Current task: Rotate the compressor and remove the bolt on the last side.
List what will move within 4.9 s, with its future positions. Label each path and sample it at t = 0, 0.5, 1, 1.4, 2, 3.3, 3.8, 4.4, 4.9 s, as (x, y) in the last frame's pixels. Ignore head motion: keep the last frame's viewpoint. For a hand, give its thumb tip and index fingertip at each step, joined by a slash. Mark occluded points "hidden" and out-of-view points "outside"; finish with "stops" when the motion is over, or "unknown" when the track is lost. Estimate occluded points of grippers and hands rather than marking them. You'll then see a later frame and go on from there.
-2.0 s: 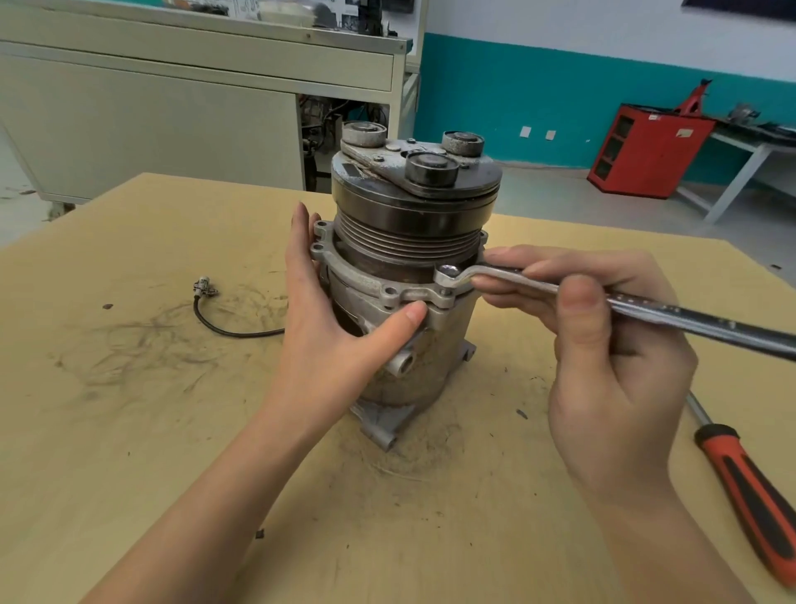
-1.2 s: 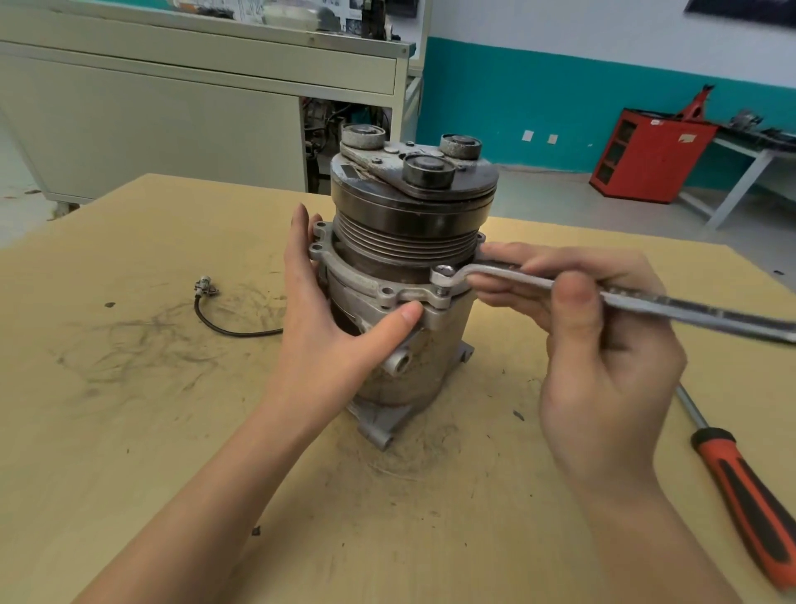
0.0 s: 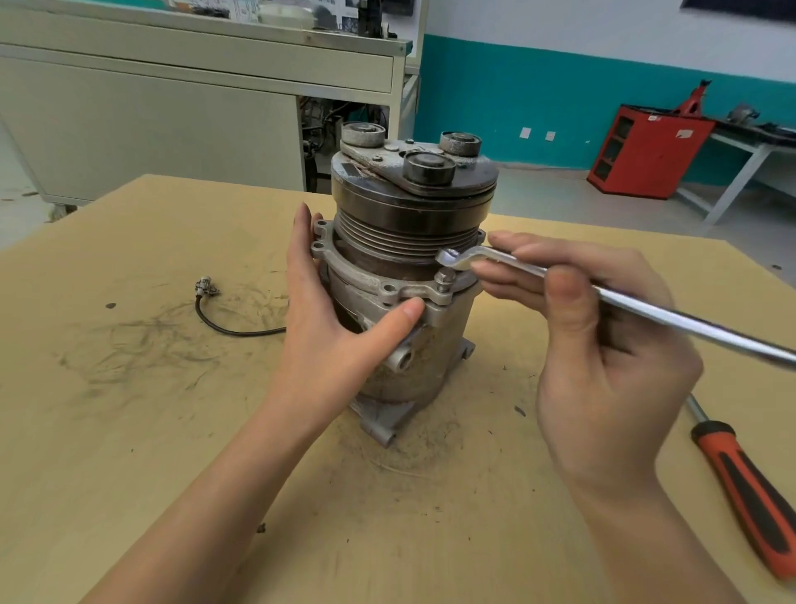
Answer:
silver offset ring wrench: (616, 299) (595, 324) (552, 244) (612, 294) (558, 233) (550, 242) (585, 335) (596, 227) (581, 345)
right hand: (556, 256)/(517, 242) (552, 277)/(509, 275) (540, 225)/(516, 238) (554, 255)/(516, 242) (538, 218)/(516, 231) (537, 223)/(510, 236) (526, 283)/(492, 264) (578, 204)/(534, 224) (522, 287)/(493, 268)

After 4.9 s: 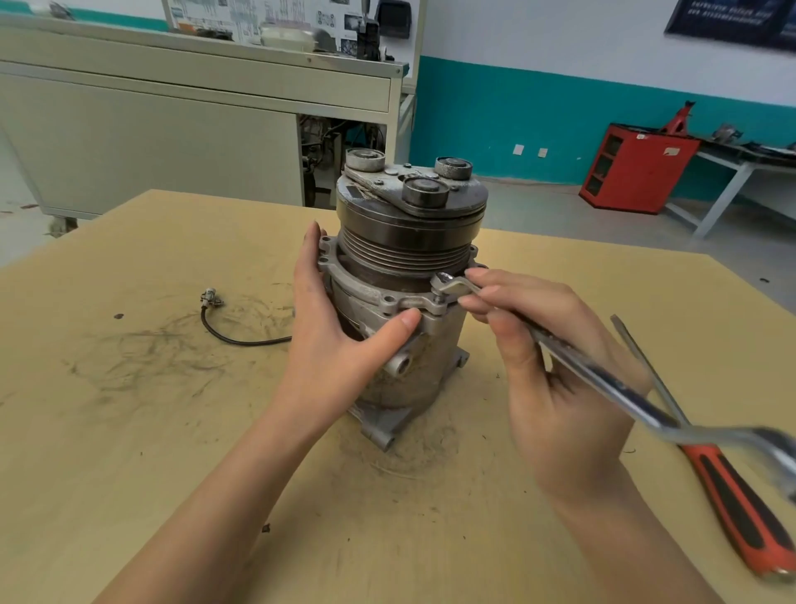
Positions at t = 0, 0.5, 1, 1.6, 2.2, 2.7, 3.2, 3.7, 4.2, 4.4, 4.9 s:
silver offset ring wrench: (560, 349) (553, 258) (594, 307) (547, 248) (550, 342) (538, 362) (547, 248) (557, 346) (545, 246) (618, 243) (553, 339)
right hand: (507, 298)/(483, 281) (525, 244)/(502, 252) (536, 269)/(510, 262) (525, 233)/(502, 245) (502, 293)/(489, 280) (495, 307)/(487, 293) (522, 235)/(509, 242) (489, 298)/(483, 287) (534, 230)/(514, 231) (592, 216)/(561, 227) (492, 296)/(489, 276)

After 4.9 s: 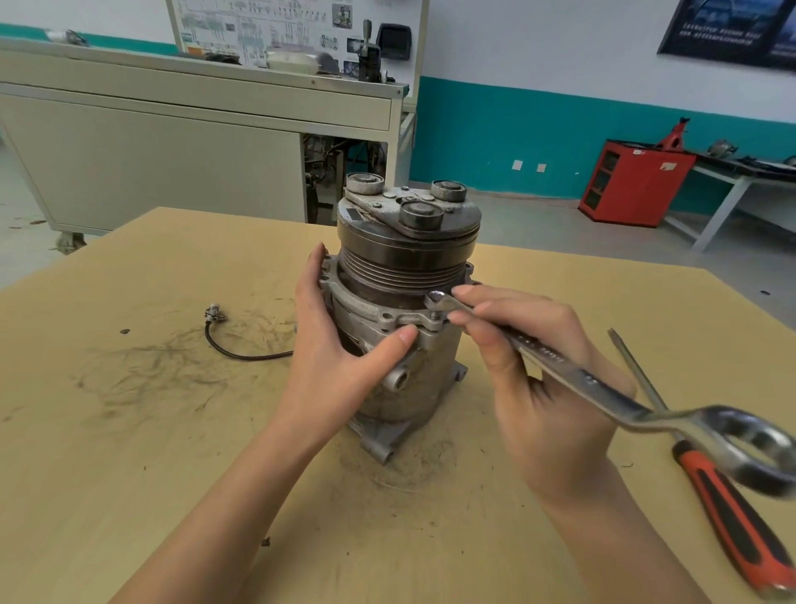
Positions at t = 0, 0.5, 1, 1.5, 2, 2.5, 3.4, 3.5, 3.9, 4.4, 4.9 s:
silver offset ring wrench: (541, 355) (537, 270) (547, 353) (525, 270) (589, 316) (562, 338) (564, 338) (552, 358) (518, 282) (567, 331) (546, 361)
right hand: (482, 315)/(481, 295) (514, 257)/(518, 250) (490, 316)/(489, 298) (508, 257)/(502, 252) (542, 279)/(514, 266) (516, 305)/(491, 307) (530, 301)/(507, 285) (517, 317)/(487, 302) (520, 260)/(506, 271) (536, 290)/(498, 287) (507, 310)/(465, 310)

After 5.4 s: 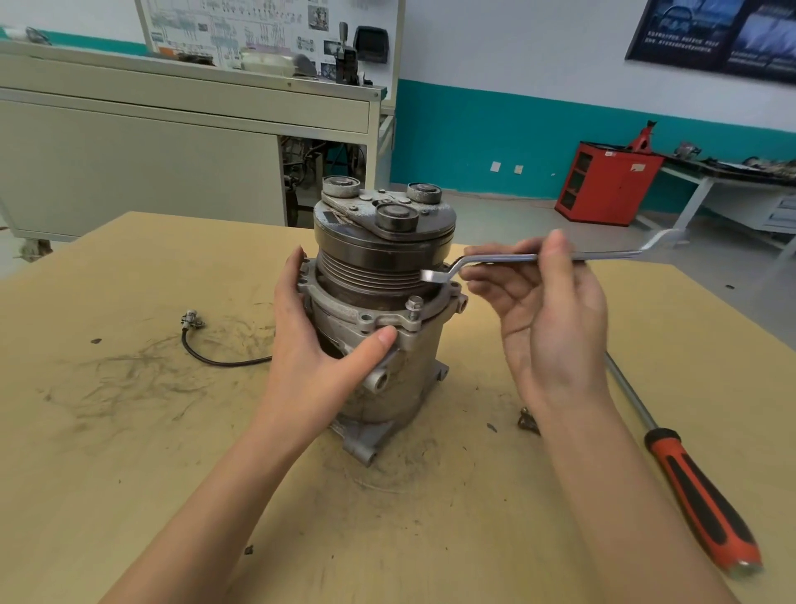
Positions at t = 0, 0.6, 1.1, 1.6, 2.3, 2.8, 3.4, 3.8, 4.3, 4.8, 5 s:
silver offset ring wrench: (547, 258) (491, 366) (528, 331) (545, 304) (494, 367) (527, 268) (499, 307) (497, 307) (515, 309) (548, 326) (561, 347)
steel hex bolt: (414, 308) (412, 307) (413, 307) (411, 307) (411, 307) (415, 308) (415, 305) (414, 304) (427, 293) (459, 318) (499, 350)
right hand: (546, 234)/(508, 252) (458, 314)/(439, 313) (496, 292)/(468, 301) (512, 269)/(482, 272) (474, 320)/(442, 312) (543, 250)/(519, 251) (411, 309)/(418, 303) (413, 307)/(411, 303) (431, 292)/(429, 285) (465, 307)/(463, 308) (495, 336)/(498, 343)

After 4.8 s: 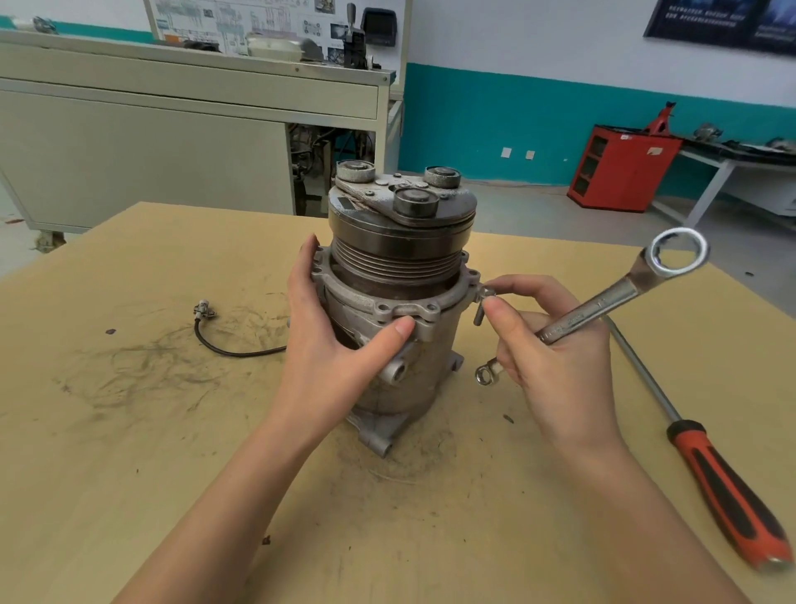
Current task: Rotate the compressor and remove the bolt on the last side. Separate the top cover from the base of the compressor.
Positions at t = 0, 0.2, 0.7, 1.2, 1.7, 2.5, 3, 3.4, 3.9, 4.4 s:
silver offset ring wrench: (580, 316) (589, 338) (594, 373) (602, 368) (526, 410) (526, 420) stops
steel hex bolt: (481, 308) (520, 341) (565, 403) (578, 409) stops
compressor top cover with pulley: (399, 242) (399, 242) (399, 242) (399, 242) (399, 242) (399, 242) (400, 246) (400, 243) (403, 245) (414, 257)
left hand: (416, 320)/(316, 225) (414, 321)/(314, 226) (403, 318)/(314, 231) (399, 318)/(315, 232) (399, 317)/(317, 234) (408, 292)/(307, 198) (418, 271)/(365, 181) (413, 268)/(360, 188) (414, 270)/(371, 187) (491, 182)/(443, 21)
right hand: (486, 296)/(484, 297) (515, 327)/(518, 333) (556, 383)/(564, 389) (577, 347)/(579, 354) (515, 387)/(516, 386) (443, 232)/(468, 164) (399, 268)/(422, 199) (399, 263)/(425, 195) (402, 265)/(425, 191) (456, 334)/(465, 269)

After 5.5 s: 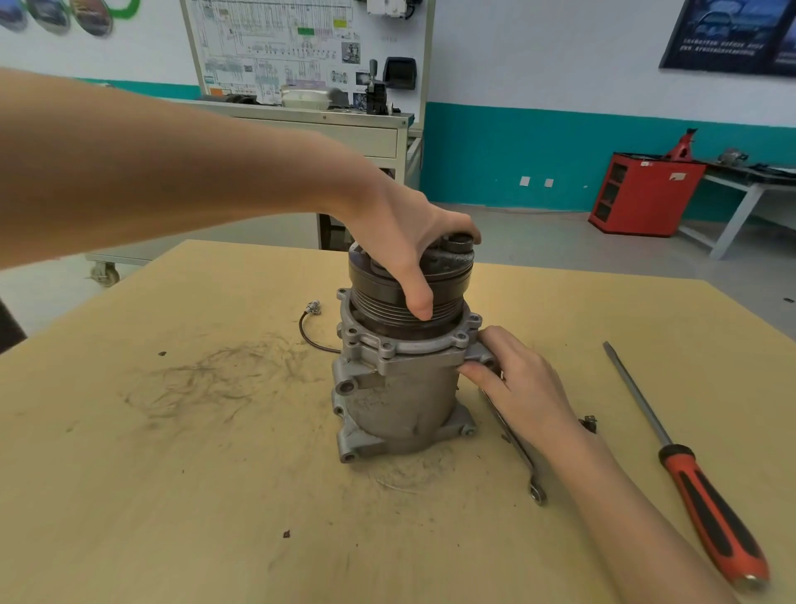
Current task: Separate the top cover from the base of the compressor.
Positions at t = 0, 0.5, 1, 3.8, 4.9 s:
compressor top cover with pulley: hidden (415, 308) (416, 305) (418, 309) (419, 285)
grey metal compressor base: (402, 396) (401, 410) (402, 408) (407, 419) (407, 419)
right hand: (454, 355)/(475, 354) (469, 387)/(487, 341) (439, 396)/(452, 313) (523, 367)/(528, 236) (435, 253)/(457, 192)

